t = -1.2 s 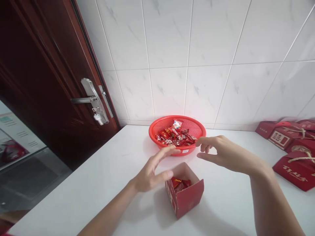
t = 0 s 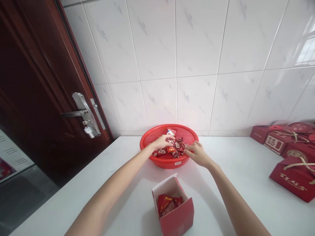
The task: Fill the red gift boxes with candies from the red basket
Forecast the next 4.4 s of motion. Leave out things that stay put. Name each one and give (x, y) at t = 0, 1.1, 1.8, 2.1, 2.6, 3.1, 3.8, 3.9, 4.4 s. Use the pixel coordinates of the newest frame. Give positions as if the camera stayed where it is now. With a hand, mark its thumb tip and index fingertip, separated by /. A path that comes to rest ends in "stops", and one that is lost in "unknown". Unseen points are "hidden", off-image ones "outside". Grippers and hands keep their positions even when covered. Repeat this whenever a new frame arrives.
red gift box with gold characters: (173, 208) (173, 208) (173, 208) (176, 207) (176, 191) (174, 199) (181, 172) (182, 166) (173, 179)
red candy packet with gold lettering: hidden hidden (165, 157) (166, 155) (148, 160) (151, 207) (126, 227) (126, 224) (137, 202)
left hand: (173, 146)/(176, 140) (170, 162)/(170, 161) (174, 156)/(177, 156) (175, 149)/(177, 149) (159, 134)/(159, 134) (175, 166)/(181, 163) (151, 169)/(161, 167) (149, 165)/(158, 161) (154, 160)/(162, 156)
right hand: (185, 149)/(191, 158) (186, 149)/(187, 158) (174, 152)/(179, 160) (183, 186)/(190, 181) (184, 164)/(197, 177) (188, 169)/(194, 186) (208, 161)/(206, 180) (211, 160)/(202, 170) (189, 162)/(202, 185)

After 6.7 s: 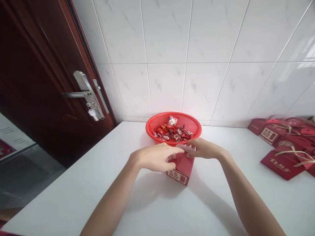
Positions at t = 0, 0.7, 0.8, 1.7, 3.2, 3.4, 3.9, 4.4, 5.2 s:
red gift box with gold characters: (181, 167) (180, 168) (180, 167) (182, 176) (183, 174) stops
left hand: (174, 164)/(180, 166) (178, 162)/(179, 158) (177, 163)/(178, 158) (179, 172)/(179, 165) (180, 179)/(179, 165) stops
right hand: (187, 155)/(187, 155) (191, 160)/(187, 153) (191, 160)/(189, 151) (187, 173)/(184, 163) (185, 181)/(189, 156) (185, 181)/(189, 156) (185, 182)/(189, 156) (185, 182)/(189, 156) (185, 181)/(188, 158)

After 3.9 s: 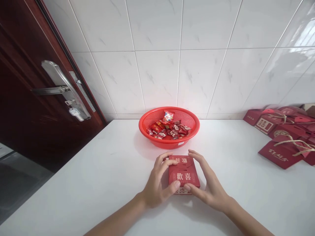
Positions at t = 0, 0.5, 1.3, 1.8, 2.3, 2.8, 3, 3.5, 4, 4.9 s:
right hand: (185, 183)/(188, 155) (185, 183)/(188, 155) (185, 183)/(186, 157) (187, 177)/(185, 159) (188, 177)/(184, 164) (189, 177)/(183, 170) (189, 177)/(184, 170) (188, 177)/(185, 172) (188, 177)/(184, 170) (188, 177)/(183, 169)

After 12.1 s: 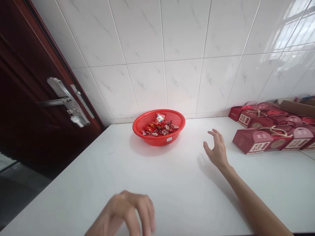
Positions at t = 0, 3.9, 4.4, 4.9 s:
right hand: (205, 141)/(206, 133) (183, 162)/(181, 154) stops

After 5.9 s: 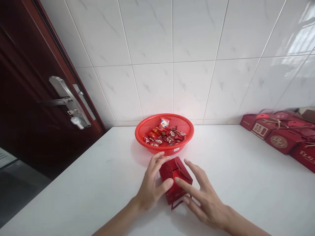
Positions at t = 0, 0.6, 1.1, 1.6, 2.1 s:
red gift box with red cord handles: (176, 180) (175, 183) (177, 184) (180, 188) (176, 178)
left hand: (171, 178)/(170, 159) (167, 176)/(158, 182) (168, 188)/(180, 183) (170, 201)/(197, 186) (170, 189)/(172, 163)
right hand: (186, 194)/(177, 178) (183, 172)/(178, 160) (182, 178)/(181, 171) (192, 180)/(184, 168) (190, 190)/(183, 161)

